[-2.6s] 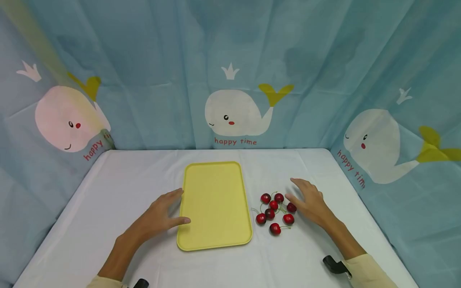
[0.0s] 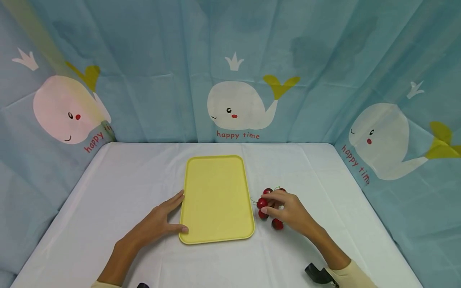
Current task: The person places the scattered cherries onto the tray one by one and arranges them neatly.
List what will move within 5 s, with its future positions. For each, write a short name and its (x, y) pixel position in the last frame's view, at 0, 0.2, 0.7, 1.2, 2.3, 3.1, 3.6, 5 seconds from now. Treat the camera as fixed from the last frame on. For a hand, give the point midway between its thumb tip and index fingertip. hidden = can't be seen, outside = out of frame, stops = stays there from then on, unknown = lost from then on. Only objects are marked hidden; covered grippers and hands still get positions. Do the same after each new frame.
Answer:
dark red cherry: (262, 204) (256, 207) (238, 216) (225, 221) (208, 230) stops
right hand: (257, 207) (250, 209) (232, 219) (219, 225) (201, 234) (205, 231) (218, 227) (271, 214)

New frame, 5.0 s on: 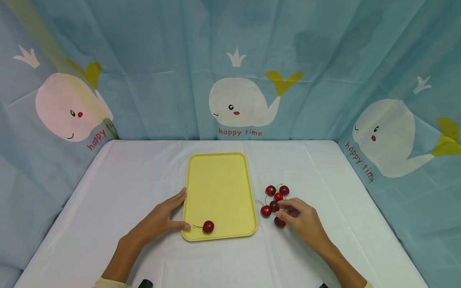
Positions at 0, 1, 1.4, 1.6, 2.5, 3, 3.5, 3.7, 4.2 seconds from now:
bright red cherry: hidden (293, 211) (294, 211) (294, 210) (285, 204) (272, 206) (261, 206) (258, 206) (248, 207)
right hand: (274, 212) (290, 212) (290, 213) (291, 212) (281, 205) (267, 207) (255, 208) (253, 208) (244, 209)

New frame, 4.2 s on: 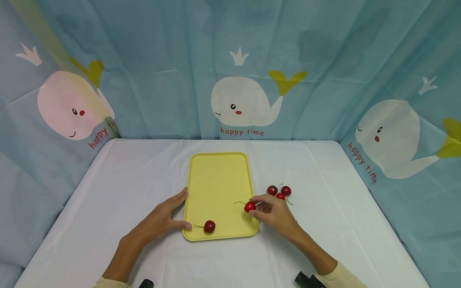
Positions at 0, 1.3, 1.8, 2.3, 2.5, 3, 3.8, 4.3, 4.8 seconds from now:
bright red cherry: (250, 207) (226, 210) (219, 211) (214, 212) stops
right hand: (245, 209) (220, 212) (213, 214) (207, 214) (207, 214) (205, 214) (215, 212) (231, 212) (247, 211)

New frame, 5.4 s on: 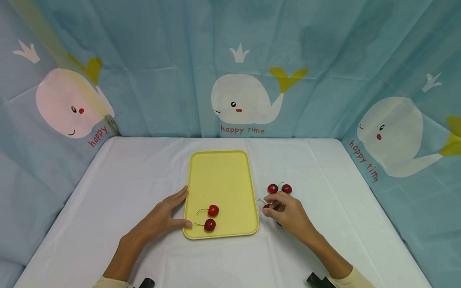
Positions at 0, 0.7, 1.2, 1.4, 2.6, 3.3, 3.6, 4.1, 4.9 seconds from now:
red cherry: (267, 207) (268, 208) (268, 208) (269, 208) (263, 203) (247, 199) (240, 198) (229, 198) (220, 196)
dark red cherry: (287, 189) (287, 188) (291, 186) (293, 184) (297, 181) stops
right hand: (260, 208) (262, 211) (261, 212) (261, 213) (257, 206) (241, 202) (234, 202) (223, 202) (214, 198)

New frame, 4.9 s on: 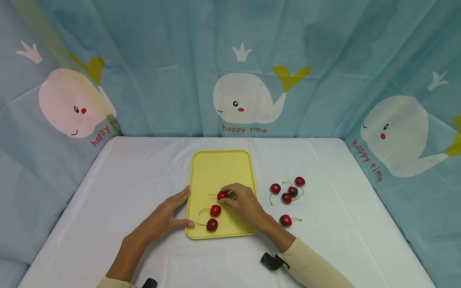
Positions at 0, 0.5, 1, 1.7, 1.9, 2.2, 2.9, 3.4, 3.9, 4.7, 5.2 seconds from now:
right hand: (216, 198) (209, 199) (209, 199) (211, 199) (213, 199) (219, 199) (235, 201) (249, 203) (264, 205) (276, 213) (277, 223)

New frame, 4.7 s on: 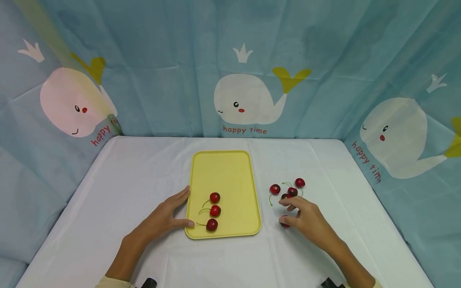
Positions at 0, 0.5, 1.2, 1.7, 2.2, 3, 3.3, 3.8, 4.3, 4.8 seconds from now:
red cherry: (285, 222) (286, 221) (283, 207) (280, 203) (273, 202) (260, 197) (255, 195) (246, 191) (239, 186) (229, 184)
right hand: (276, 214) (277, 224) (275, 210) (273, 205) (266, 204) (253, 200) (249, 197) (239, 193) (232, 188) (222, 186)

